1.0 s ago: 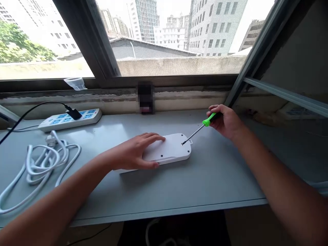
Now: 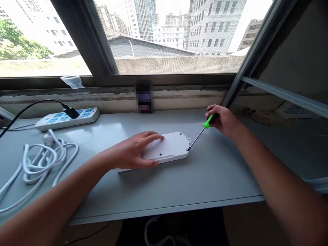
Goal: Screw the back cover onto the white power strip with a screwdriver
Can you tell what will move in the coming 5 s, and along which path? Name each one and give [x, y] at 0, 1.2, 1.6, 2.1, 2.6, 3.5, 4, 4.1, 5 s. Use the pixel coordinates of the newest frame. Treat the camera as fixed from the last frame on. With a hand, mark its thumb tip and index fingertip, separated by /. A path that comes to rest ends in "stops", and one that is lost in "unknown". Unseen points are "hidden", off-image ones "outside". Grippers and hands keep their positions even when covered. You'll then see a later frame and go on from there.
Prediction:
green and black screwdriver: [207, 124] [208, 124] [210, 117] [205, 114] [205, 115] [207, 116] stops
left hand: [157, 163]/[163, 139] [182, 173]/[193, 155] [175, 165]/[182, 148] [169, 164]/[174, 139] stops
right hand: [206, 104]/[202, 107] [208, 103]/[205, 106] [215, 100]/[211, 103] stops

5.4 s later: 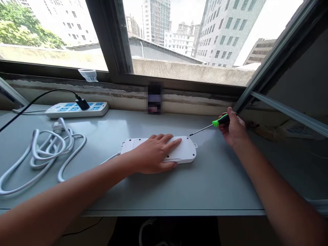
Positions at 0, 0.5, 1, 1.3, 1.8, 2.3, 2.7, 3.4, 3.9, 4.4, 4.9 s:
green and black screwdriver: [216, 123] [215, 123] [195, 118] [197, 119] [201, 124] [199, 123] [200, 124] [202, 124] [202, 125] [200, 125] [198, 125]
left hand: [176, 164]/[181, 142] [176, 164]/[181, 141] [175, 166]/[180, 143] [175, 166]/[180, 143] [178, 175]/[184, 150] stops
right hand: [228, 106]/[224, 116] [229, 104]/[227, 114] [196, 93]/[197, 97] [215, 85]/[200, 94] [217, 87]/[205, 98] [219, 88]/[202, 92] [219, 89]/[204, 93] [210, 94]/[215, 101] [212, 92]/[213, 104] [214, 93]/[209, 104] [215, 92]/[202, 104]

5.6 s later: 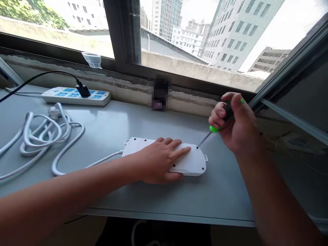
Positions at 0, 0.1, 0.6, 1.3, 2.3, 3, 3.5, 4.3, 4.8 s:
green and black screwdriver: [214, 128] [212, 126] [212, 127] [212, 128] [216, 129] [214, 130] [218, 128] [227, 127] [223, 131]
right hand: [238, 93]/[224, 102] [244, 90]/[216, 97] [240, 92]/[215, 100] [222, 98]/[214, 106] [229, 93]/[213, 108] [227, 95]/[210, 111] [225, 96]/[215, 110] [245, 90]/[229, 120] [251, 93]/[220, 126]

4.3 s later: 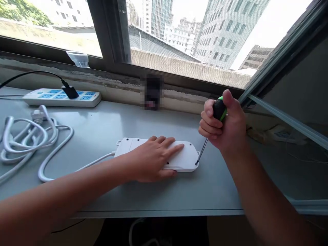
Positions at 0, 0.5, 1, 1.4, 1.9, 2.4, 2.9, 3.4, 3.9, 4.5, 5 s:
green and black screwdriver: [213, 123] [210, 127] [211, 131] [210, 133] [215, 137] [213, 139] [214, 137] [216, 139] stops
right hand: [227, 87]/[215, 116] [232, 89]/[206, 122] [245, 92]/[211, 115] [242, 94]/[211, 108] [251, 103]/[216, 111] [253, 105]/[224, 110] [246, 109]/[226, 114] [251, 110]/[231, 116] [259, 114]/[231, 114] [267, 106]/[225, 109] [264, 105]/[224, 116]

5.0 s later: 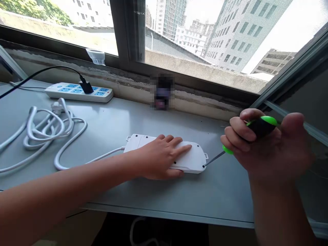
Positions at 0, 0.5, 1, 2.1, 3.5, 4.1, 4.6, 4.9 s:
green and black screwdriver: [233, 145] [231, 143] [230, 144] [245, 146] [243, 142] [242, 140] [242, 142] [239, 137]
left hand: [182, 175]/[190, 148] [182, 174]/[190, 147] [182, 174]/[190, 148] [156, 109]/[150, 103] [161, 99]/[157, 103] [160, 105]/[157, 104] [161, 111]/[159, 104] [160, 111]/[158, 105]
right hand: [296, 111]/[245, 120] [293, 112]/[241, 116] [285, 115]/[237, 120] [260, 120]/[242, 135] [287, 112]/[246, 129] [286, 105]/[243, 125] [297, 109]/[244, 129] [284, 112]/[242, 126]

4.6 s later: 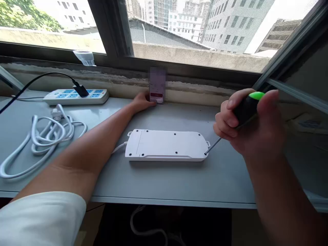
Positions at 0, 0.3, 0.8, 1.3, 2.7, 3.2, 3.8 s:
green and black screwdriver: [233, 125] [229, 120] [229, 125] [234, 123] [243, 122] stops
right hand: [287, 79]/[233, 111] [275, 86]/[231, 108] [286, 89]/[236, 115] [286, 87]/[238, 112] [292, 78]/[240, 111] [305, 74]/[240, 113] [305, 74]/[241, 112]

